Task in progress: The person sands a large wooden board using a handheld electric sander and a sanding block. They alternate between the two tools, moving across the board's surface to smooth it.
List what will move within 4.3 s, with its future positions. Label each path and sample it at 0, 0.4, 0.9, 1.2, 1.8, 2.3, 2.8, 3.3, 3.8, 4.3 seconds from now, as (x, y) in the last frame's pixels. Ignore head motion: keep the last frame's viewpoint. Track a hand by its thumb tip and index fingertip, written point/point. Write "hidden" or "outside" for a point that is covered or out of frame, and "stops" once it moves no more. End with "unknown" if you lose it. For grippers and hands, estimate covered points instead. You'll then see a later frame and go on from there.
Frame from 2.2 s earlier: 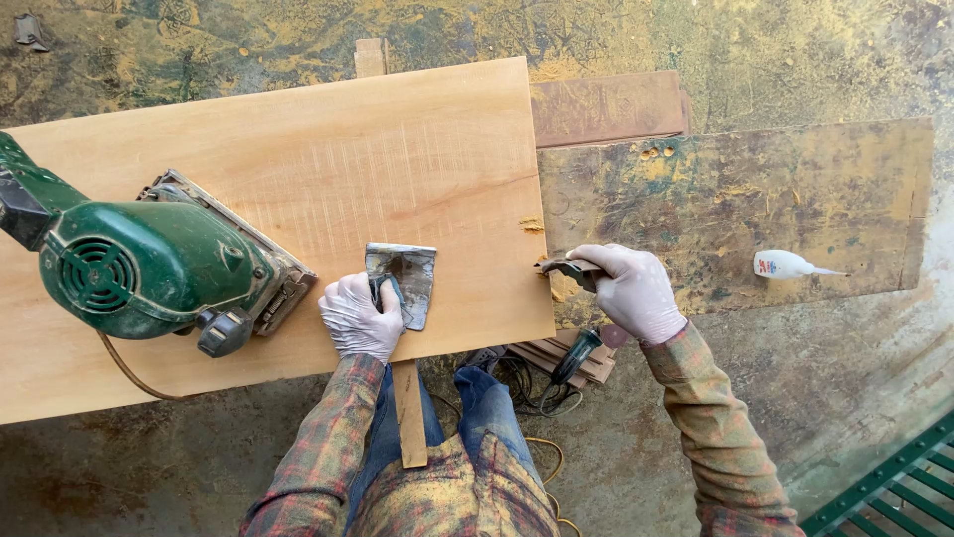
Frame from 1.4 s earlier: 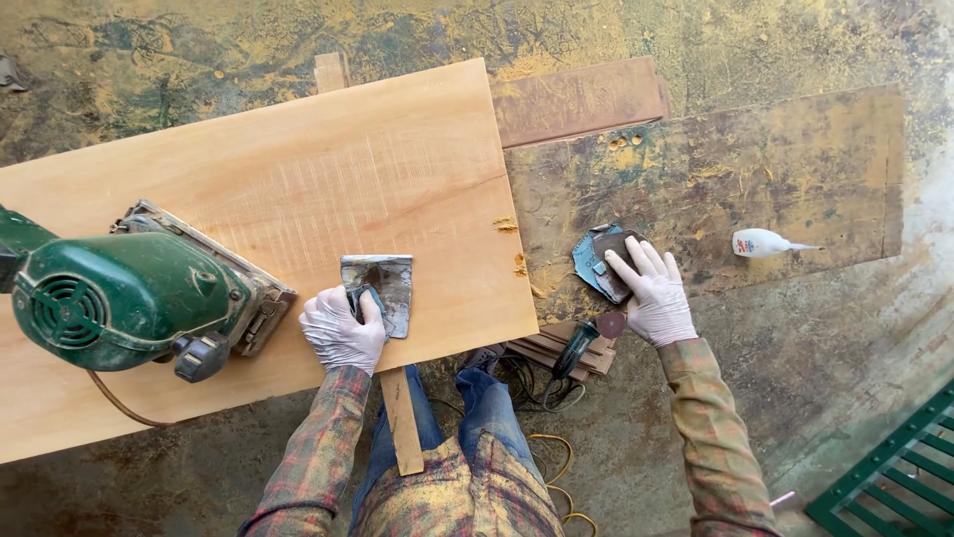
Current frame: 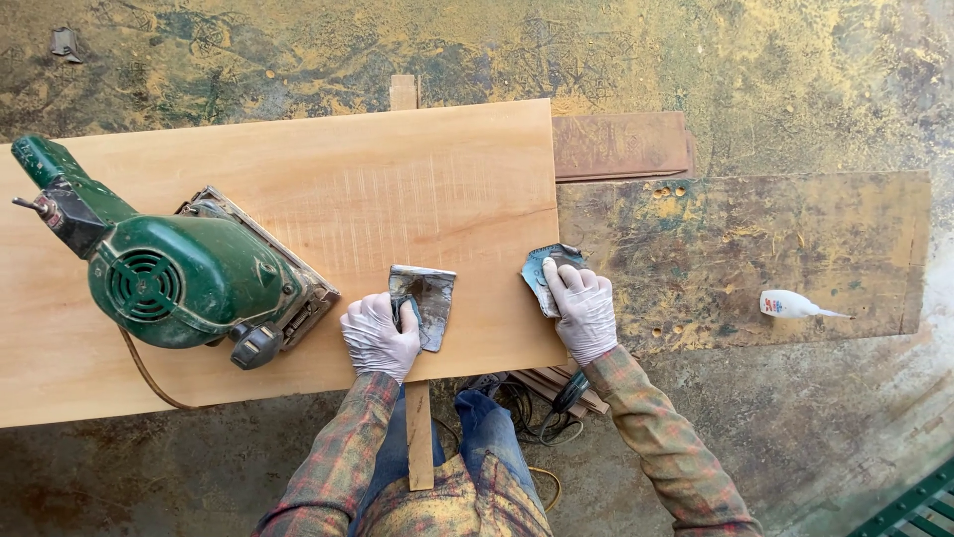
blue and brown sandpaper piece: (552, 277) (548, 265) (543, 292) (561, 295) (570, 278) (557, 310) (598, 301) (584, 303) (564, 326) (562, 272)
right hand: (559, 296)/(548, 261) (557, 281)/(542, 247) (550, 307)/(536, 274) (563, 311)/(557, 279) (567, 292)/(567, 266) (565, 322)/(551, 293) (592, 311)/(592, 287) (589, 312)/(590, 285) (563, 336)/(558, 307) (564, 279)/(560, 254)

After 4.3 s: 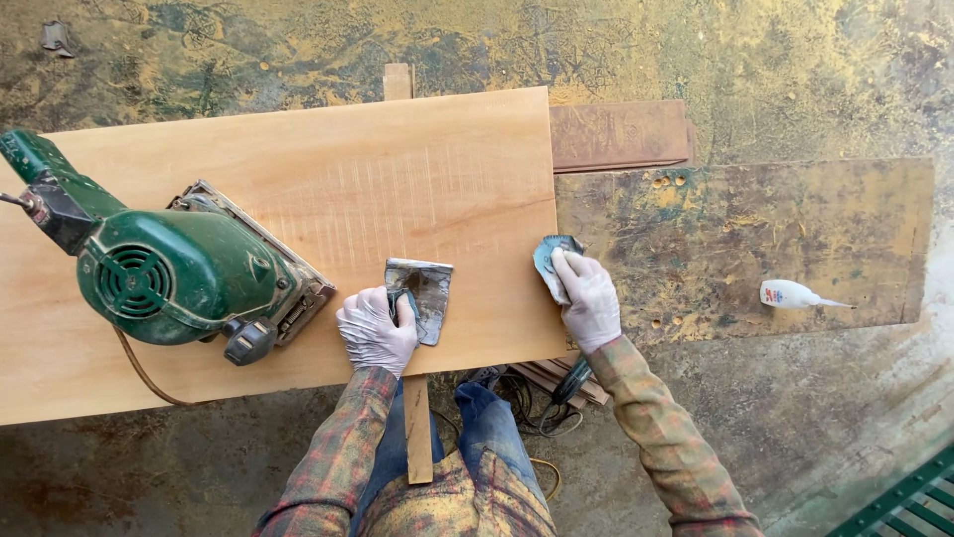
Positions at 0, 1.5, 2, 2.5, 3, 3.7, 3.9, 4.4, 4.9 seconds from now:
blue and brown sandpaper piece: (558, 267) (582, 264) (625, 251) (593, 264) (533, 273) (533, 275) (542, 264) (529, 263) (546, 310)
right hand: (559, 274)/(555, 249) (578, 273)/(573, 260) (623, 255)/(618, 239) (600, 274)/(600, 246) (537, 294)/(525, 264) (538, 278)/(537, 254) (545, 271)/(544, 248) (530, 277)/(518, 249) (537, 321)/(533, 291)

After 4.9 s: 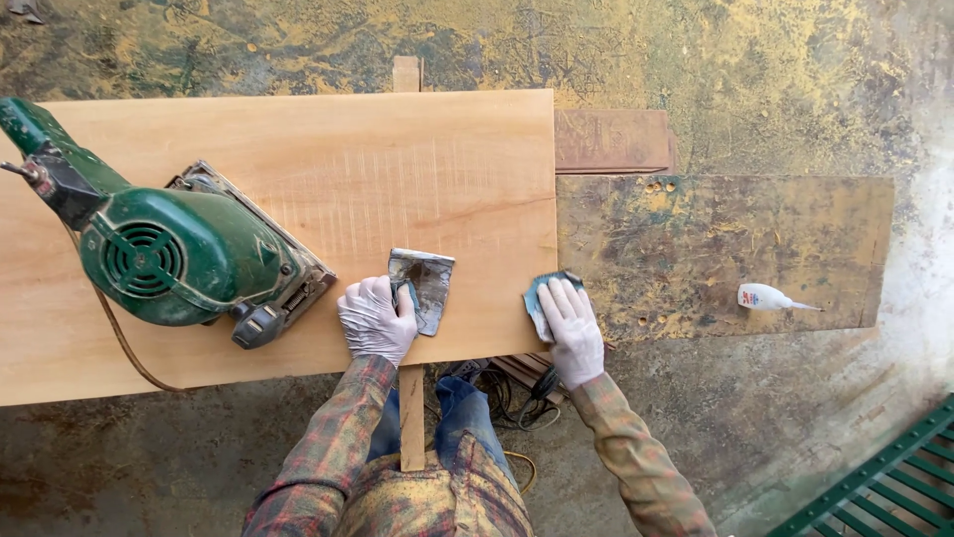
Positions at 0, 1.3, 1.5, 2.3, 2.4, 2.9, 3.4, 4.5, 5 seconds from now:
blue and brown sandpaper piece: (552, 303) (567, 301) (577, 281) (608, 285) (531, 285) (552, 266) (552, 266) (597, 247) (566, 246)
right hand: (543, 314)/(540, 284) (550, 316)/(552, 286) (567, 290)/(564, 267) (584, 296)/(582, 274) (529, 298)/(518, 270) (550, 269)/(550, 237) (553, 271)/(543, 247) (596, 243)/(596, 237) (554, 257)/(553, 226)

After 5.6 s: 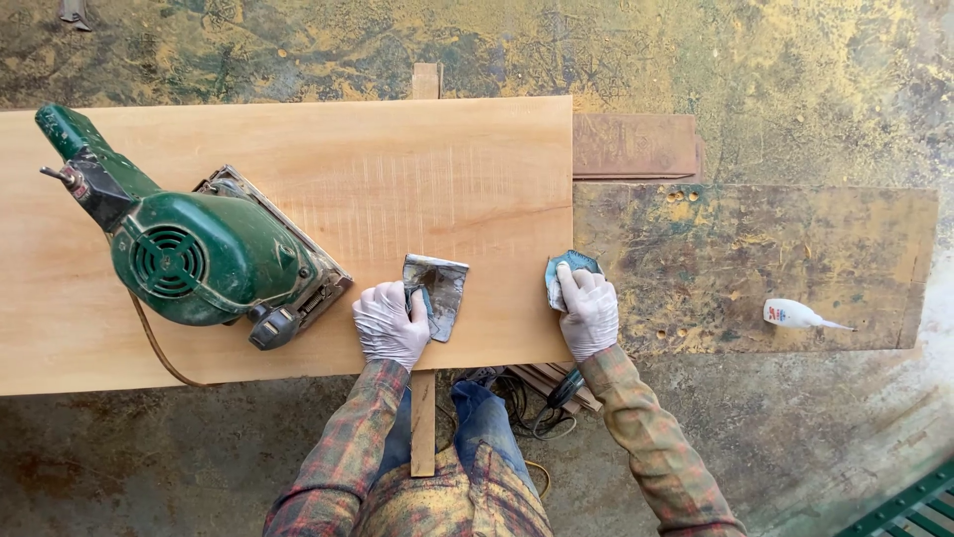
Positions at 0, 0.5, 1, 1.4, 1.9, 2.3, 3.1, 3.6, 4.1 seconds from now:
blue and brown sandpaper piece: (571, 279) (574, 266) (578, 259) (573, 273) (565, 275) (530, 287) (437, 265) (501, 321) (560, 293)
folded grey sandpaper sheets: (434, 295) (434, 295) (433, 295) (433, 295) (433, 298) (433, 302) (348, 357) (396, 348) (429, 280)
left hand: (419, 292)/(404, 287) (419, 293)/(405, 287) (419, 291)/(406, 287) (419, 293)/(405, 289) (419, 293)/(404, 289) (419, 297)/(406, 295) (333, 371)/(319, 359) (385, 360)/(386, 349) (422, 306)/(452, 265)
right hand: (565, 294)/(560, 264) (570, 275)/(565, 256) (576, 274)/(569, 252) (568, 277)/(567, 262) (552, 278)/(554, 267) (542, 293)/(534, 259) (432, 269)/(419, 232) (490, 334)/(495, 295) (531, 299)/(546, 264)

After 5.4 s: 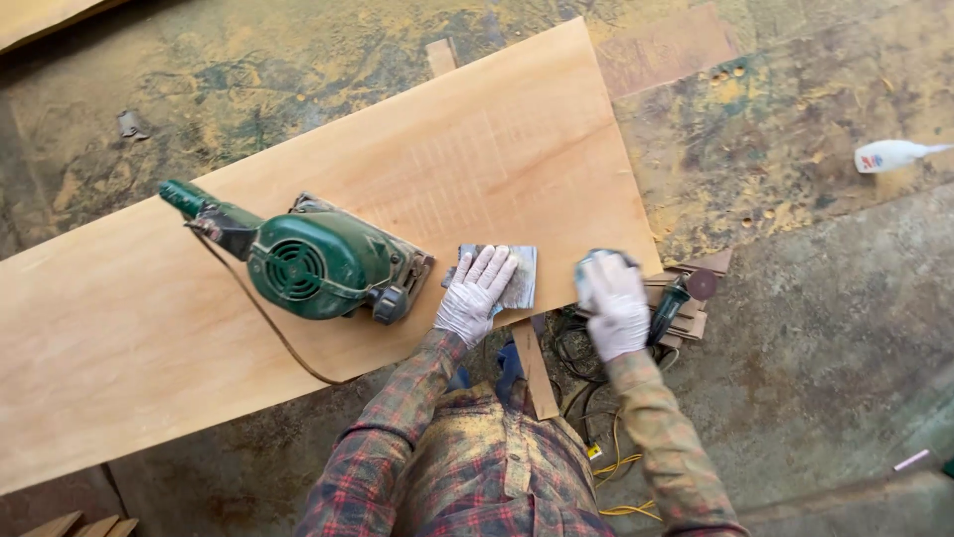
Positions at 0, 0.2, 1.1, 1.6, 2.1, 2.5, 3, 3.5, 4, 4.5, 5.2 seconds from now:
blue and brown sandpaper piece: (605, 277) (619, 250) (583, 95) (467, 139) (462, 168) (661, 31) (491, 226) (566, 151) (476, 125) (603, 240) (604, 160)
folded grey sandpaper sheets: (496, 277) (477, 312) (465, 348) (467, 341) (466, 337) (466, 332) (465, 334) (468, 330) (461, 327) (462, 323) (465, 319)
left hand: (500, 303)/(511, 259) (468, 334)/(493, 297) (452, 376)/(475, 335) (446, 379)/(463, 334) (453, 362)/(475, 321) (456, 349)/(478, 315) (456, 353)/(478, 318) (456, 349)/(480, 315) (451, 350)/(474, 313) (459, 350)/(476, 308) (458, 339)/(479, 302)
right hand: (605, 294)/(591, 260) (589, 272)/(584, 240) (572, 108)/(585, 69) (465, 172)/(443, 123) (475, 191)/(455, 149) (645, 56)/(659, 5) (492, 248)/(467, 218) (569, 177)/(549, 141) (469, 156)/(449, 115) (577, 265)/(587, 225) (607, 199)/(606, 151)

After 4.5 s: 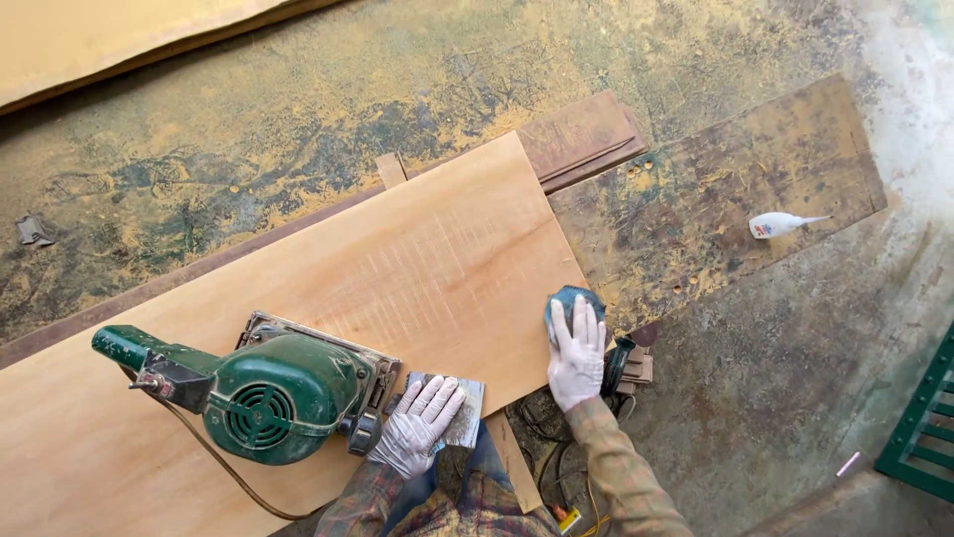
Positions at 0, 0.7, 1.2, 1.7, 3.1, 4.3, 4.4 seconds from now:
blue and brown sandpaper piece: (574, 315) (566, 241) (554, 304) (472, 365) (600, 316) (226, 520) (327, 506)
folded grey sandpaper sheets: (444, 409) (447, 403) (447, 402) (450, 422) (451, 419) (186, 467) (301, 460)
left hand: (443, 437)/(458, 392) (441, 426)/(460, 385) (444, 425)/(462, 384) (437, 449)/(465, 412) (455, 442)/(453, 418) (182, 510)/(217, 479) (297, 506)/(323, 485)
right hand: (552, 339)/(558, 302) (573, 275)/(568, 234) (555, 333)/(540, 297) (483, 391)/(451, 368) (588, 336)/(584, 311) outside/(241, 479) (341, 530)/(394, 464)

